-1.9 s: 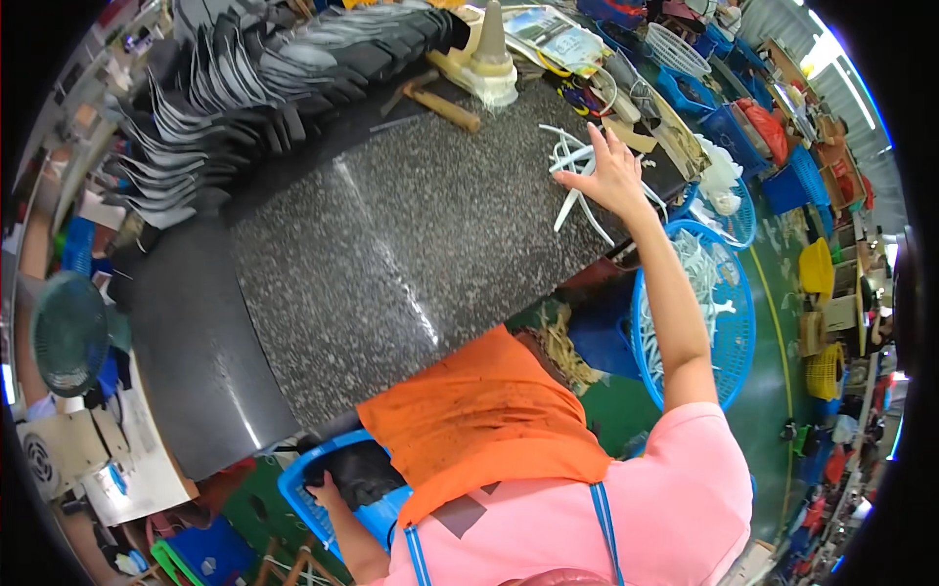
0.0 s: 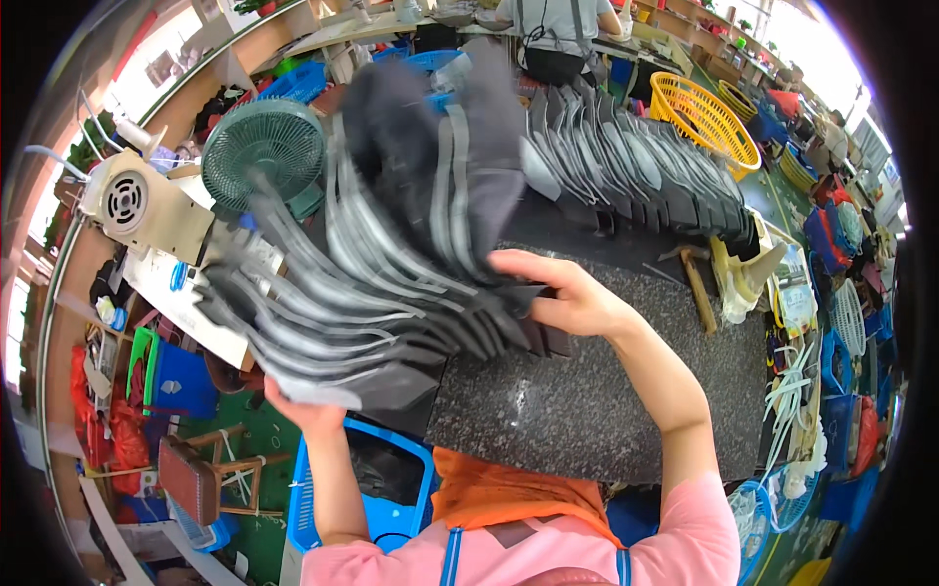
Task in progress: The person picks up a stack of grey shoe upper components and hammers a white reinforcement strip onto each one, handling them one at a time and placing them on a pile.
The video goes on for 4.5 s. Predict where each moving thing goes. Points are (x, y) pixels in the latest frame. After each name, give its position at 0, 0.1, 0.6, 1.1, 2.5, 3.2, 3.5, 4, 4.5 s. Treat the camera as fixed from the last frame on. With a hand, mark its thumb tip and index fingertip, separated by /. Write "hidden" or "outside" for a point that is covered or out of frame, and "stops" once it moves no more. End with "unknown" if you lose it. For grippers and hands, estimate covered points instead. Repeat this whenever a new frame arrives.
smaller stack of grey shoe uppers: (379, 278) (338, 296) (309, 353) (291, 270) (256, 278) stops
larger stack of grey shoe uppers: (631, 164) (631, 164) (631, 164) (631, 164) (620, 178) (487, 181) (395, 264) stops
wooden-handled hammer: (695, 281) (695, 281) (695, 281) (695, 281) (695, 281) (695, 281) (695, 281) (687, 268) (592, 343)
left hand: (258, 373)/(277, 332) (237, 420)/(249, 375) (265, 377)/(275, 344) (232, 261)/(243, 240) (522, 161)/(541, 158) (341, 373)/(379, 295) (379, 374)/(408, 356) (444, 358)/(445, 320) (438, 336)/(430, 323)
right hand: (535, 308)/(486, 259) (498, 318)/(425, 280) (396, 200)/(411, 208) (357, 263)/(355, 218) (717, 205)/(732, 208) (675, 100)/(671, 93) (555, 210)/(562, 190) (684, 286)/(687, 285) (560, 339)/(567, 331)

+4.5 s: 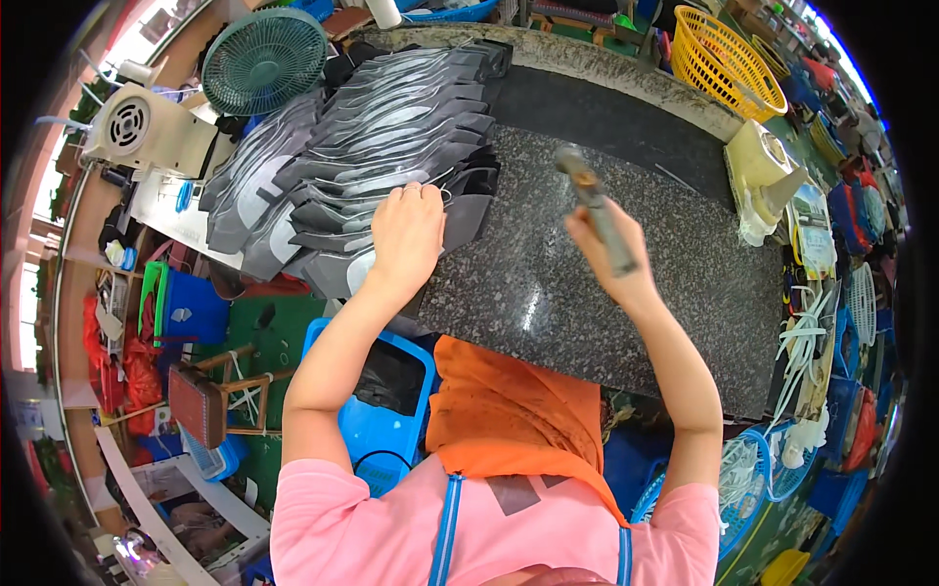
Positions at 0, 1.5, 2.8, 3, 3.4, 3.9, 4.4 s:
wooden-handled hammer: (596, 209) (519, 217) (642, 341) (641, 343) (618, 343) (663, 325) (659, 321)
grey shoe upper piece: (352, 272) (428, 264) (525, 319) (528, 324) (541, 346) (592, 330) (596, 336)
left hand: (440, 217)/(431, 202) (434, 247)/(432, 229) (575, 326)/(590, 316) (569, 327)/(582, 321) (553, 334)/(566, 326) (606, 310)/(616, 306) (577, 327)/(592, 316)
right hand: (566, 219)/(574, 214) (502, 246)/(524, 245) (649, 350)/(659, 343) (650, 351)/(657, 339) (625, 349)/(634, 337) (662, 342)/(673, 333) (652, 339)/(664, 332)

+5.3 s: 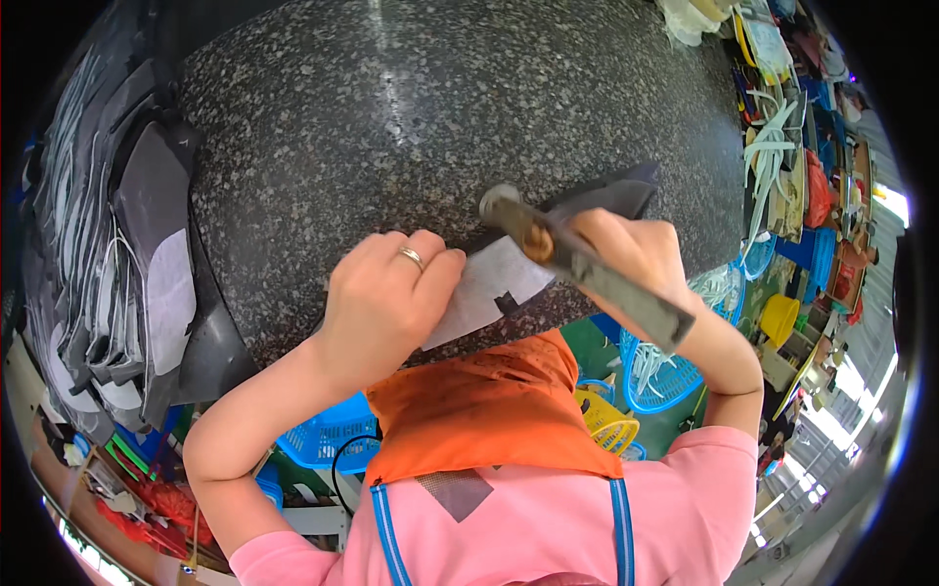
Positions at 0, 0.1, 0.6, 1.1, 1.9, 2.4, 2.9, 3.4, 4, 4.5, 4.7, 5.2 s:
wooden-handled hammer: (575, 264) (567, 262) (491, 308) (453, 327) (389, 359) (686, 224) (424, 158) (210, 150) (515, 230) (602, 257) (590, 244) (577, 245)
grey shoe upper piece: (491, 281) (486, 282) (444, 295) (413, 324) (416, 300) (466, 199) outside stops
grey shoe upper piece: (167, 286) (167, 286) (167, 286) (167, 286) (167, 286) (167, 286) (157, 320) (168, 346) (362, 373) (421, 331) (437, 320) (437, 328)
left hand: (436, 275)/(449, 259) (435, 283)/(447, 269) (398, 308)/(404, 290) (365, 334)/(362, 325) (338, 354)/(330, 351) (480, 187)/(487, 119) (184, 253)/(142, 244) (209, 251)/(195, 259) (382, 332)/(368, 266) (471, 238)/(468, 226) (473, 227)/(490, 210) (457, 266)/(469, 240)
right hand: (561, 271)/(577, 246) (551, 281)/(570, 256) (500, 301)/(516, 284) (460, 333)/(466, 309) (397, 348)/(418, 323) (587, 234)/(599, 195) (403, 199)/(398, 159) (223, 176)/(201, 159) (482, 279)/(497, 243) (609, 271)/(618, 242) (597, 262)/(610, 240) (591, 242)/(593, 221)

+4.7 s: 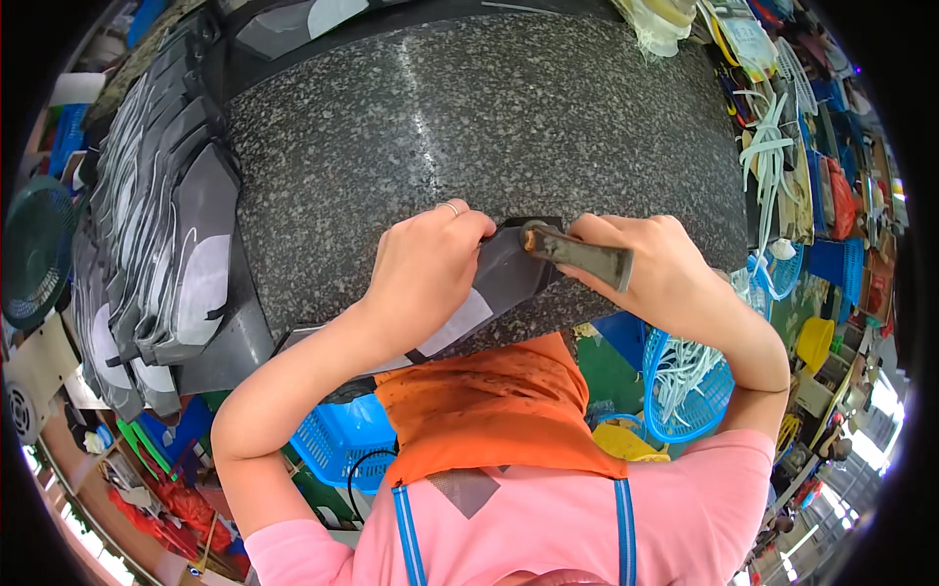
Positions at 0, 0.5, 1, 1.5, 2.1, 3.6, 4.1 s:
wooden-handled hammer: (572, 252) (564, 256) (540, 267) (557, 241) (557, 248) (434, 321) (457, 340)
grey shoe upper piece: (433, 319) (433, 327) (449, 324) (478, 287) (488, 276) (459, 290) (477, 267)
left hand: (471, 244)/(485, 228) (457, 278)/(466, 254) (458, 276)/(468, 262) (459, 266)/(476, 240) (457, 262)/(469, 244) (352, 346)/(354, 335) (369, 332)/(362, 327)
right hand: (579, 268)/(592, 247) (578, 253)/(576, 232) (545, 260)/(560, 246) (558, 242)/(571, 226) (553, 247)/(567, 228) (435, 338)/(440, 314) (462, 352)/(428, 308)

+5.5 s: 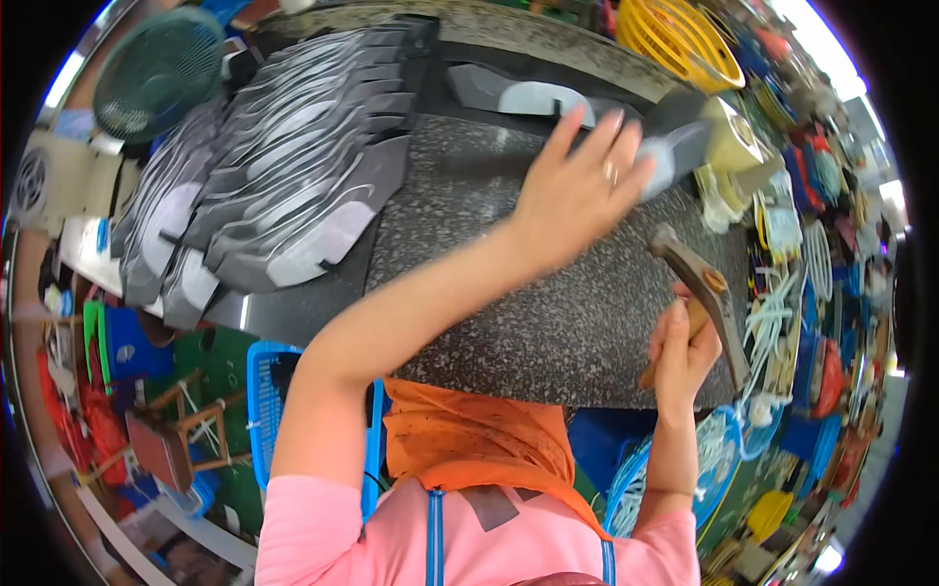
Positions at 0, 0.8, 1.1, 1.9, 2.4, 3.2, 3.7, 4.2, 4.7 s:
wooden-handled hammer: (700, 300) (402, 132) (427, 215) (486, 346) (569, 290) (611, 315) (645, 353) (623, 353) (637, 341)
grey shoe upper piece: (638, 164) (542, 103) stops
grey shoe upper piece: (323, 242) (339, 240) (344, 270) (370, 328) (430, 332) (474, 336) (504, 328) (503, 336) (507, 363)
left hand: (613, 207)/(638, 168) (356, 214)/(337, 198) (345, 223)/(354, 203) (364, 173)/(352, 156) (478, 321)/(486, 297) (527, 370)/(547, 324) (581, 329)/(589, 320) (549, 340)/(566, 331) (549, 329)/(540, 321)
right hand: (659, 308)/(663, 283) (399, 168)/(406, 143) (431, 232)/(417, 205) (489, 333)/(474, 305) (543, 323)/(538, 288) (584, 351)/(595, 328) (642, 370)/(650, 357) (627, 360)/(636, 349) (622, 354)/(628, 342)

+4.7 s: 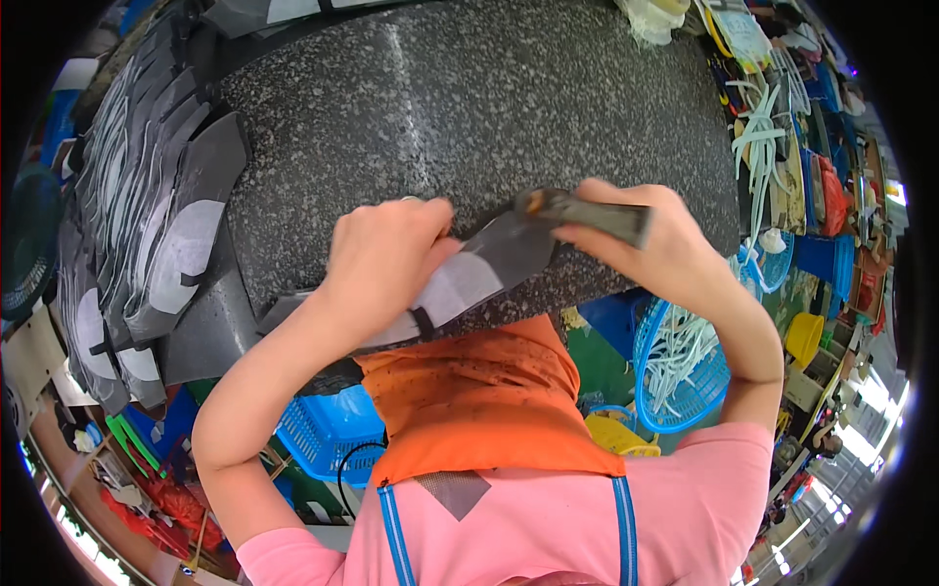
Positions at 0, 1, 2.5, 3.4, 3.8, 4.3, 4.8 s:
wooden-handled hammer: (581, 214) (577, 209) (433, 284) (477, 183) (564, 166) (315, 227) (552, 208)
grey shoe upper piece: (423, 300) (494, 243) (414, 275) (429, 271) outside stops
grey shoe upper piece: (185, 253) (185, 253) (185, 253) (185, 253) (185, 253) (274, 304) (397, 339)
left hand: (460, 236)/(444, 233) (458, 232)/(467, 214) (344, 308)/(335, 295) (427, 307)/(409, 242) (282, 91)/(272, 34) (268, 259)/(260, 251) (476, 241)/(474, 229)
right hand: (566, 237)/(570, 218) (558, 228)/(569, 208) (425, 298)/(437, 276) (454, 222)/(452, 156) (551, 186)/(550, 128) (343, 242)/(335, 214) (539, 252)/(556, 222)

